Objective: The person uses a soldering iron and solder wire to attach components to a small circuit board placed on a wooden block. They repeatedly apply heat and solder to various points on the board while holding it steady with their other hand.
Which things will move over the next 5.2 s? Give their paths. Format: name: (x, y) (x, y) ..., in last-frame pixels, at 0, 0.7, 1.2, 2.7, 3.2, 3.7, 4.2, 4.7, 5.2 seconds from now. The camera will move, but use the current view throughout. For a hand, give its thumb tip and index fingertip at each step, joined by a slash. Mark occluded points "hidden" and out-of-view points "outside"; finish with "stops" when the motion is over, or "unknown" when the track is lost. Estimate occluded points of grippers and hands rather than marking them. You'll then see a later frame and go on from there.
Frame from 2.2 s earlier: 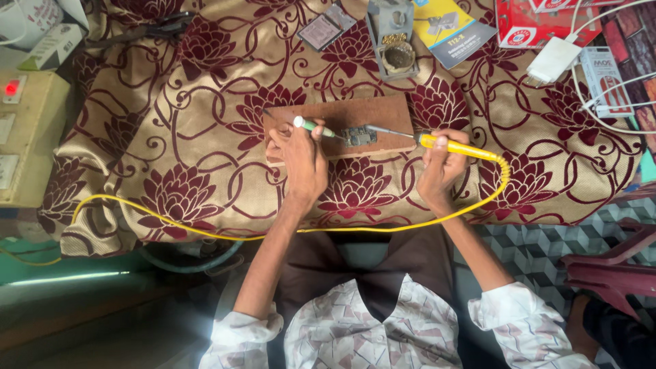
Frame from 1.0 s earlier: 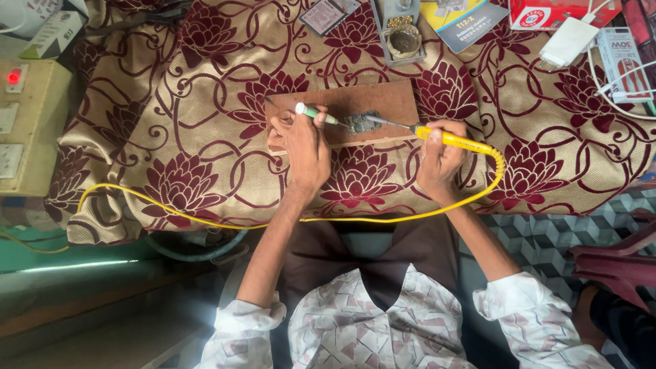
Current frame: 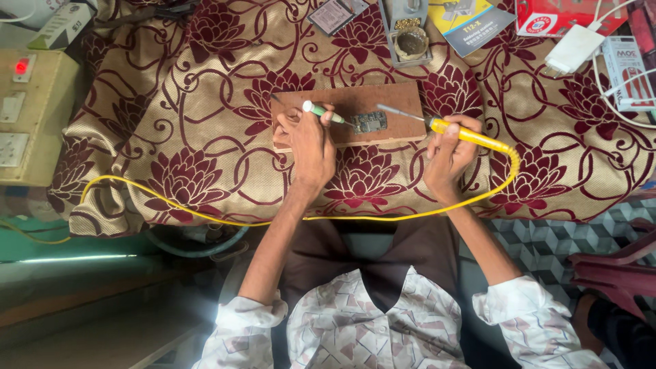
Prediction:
yellow soldering iron: (451, 128) (436, 141) (434, 141) (440, 138) (452, 136) (451, 129) (461, 135) stops
small green and white screwdriver: (326, 114) (325, 115) (322, 114) (315, 117) (320, 118) (322, 120) (312, 126) stops
small circuit board: (370, 122) (370, 122) (370, 122) (370, 122) (370, 122) (370, 122) (360, 124) (360, 128) (360, 130)
left hand: (324, 123)/(329, 112) (321, 124)/(328, 112) (319, 120)/(326, 110) (310, 127)/(318, 112) (316, 133)/(323, 115) (318, 136)/(325, 114) (311, 132)/(316, 124) (313, 130)/(318, 125) (314, 136)/(317, 131)
right hand: (454, 125)/(448, 121) (433, 137)/(430, 133) (433, 137)/(429, 135) (436, 133)/(435, 124) (461, 121)/(449, 125) (459, 117)/(446, 123) (472, 123)/(458, 128) (464, 123)/(453, 133) (466, 123)/(450, 132)

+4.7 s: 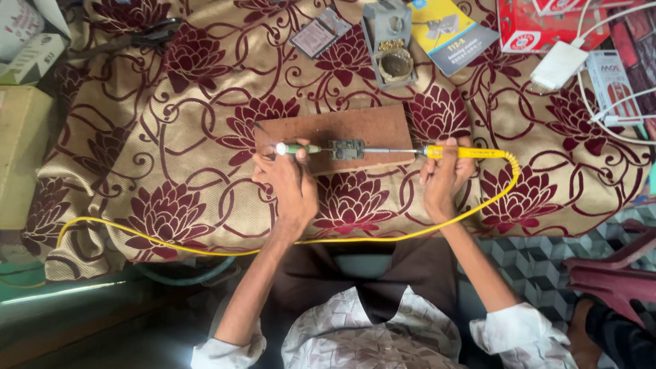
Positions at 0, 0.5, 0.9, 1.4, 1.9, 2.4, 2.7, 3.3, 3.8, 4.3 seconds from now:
yellow soldering iron: (446, 153) (446, 151) (446, 152) (445, 151) (446, 151) (441, 156) (436, 162) (434, 155) (433, 164) (447, 156)
small green and white screwdriver: (301, 149) (302, 150) (303, 151) (307, 151) (307, 151) (307, 151) (310, 152) (316, 152) (313, 147) (306, 147)
left hand: (301, 154)/(305, 146) (302, 158)/(304, 153) (302, 157)/(307, 149) (303, 160)/(310, 148) (303, 164)/(310, 150) (305, 164)/(312, 151) (304, 156)/(313, 151) (316, 156)/(321, 153) (307, 157)/(315, 146) (306, 149)/(309, 142)
right hand: (453, 139)/(442, 148) (455, 139)/(440, 147) (453, 141)/(438, 149) (453, 140)/(440, 147) (453, 141)/(438, 147) (444, 146)/(436, 152) (438, 155)/(432, 155) (439, 149)/(430, 151) (438, 157)/(427, 159) (457, 148)/(443, 147)

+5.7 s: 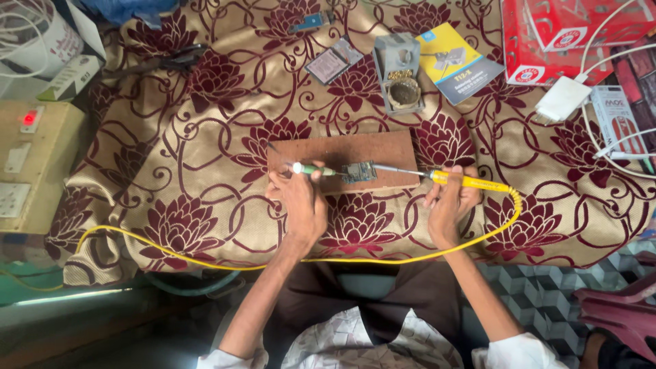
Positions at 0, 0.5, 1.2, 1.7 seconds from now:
yellow soldering iron: (451, 179) (461, 131) (433, 120) (455, 143)
right hand: (457, 168)/(446, 175) (466, 132)/(466, 128) (426, 123)/(430, 113) (453, 149)/(459, 137)

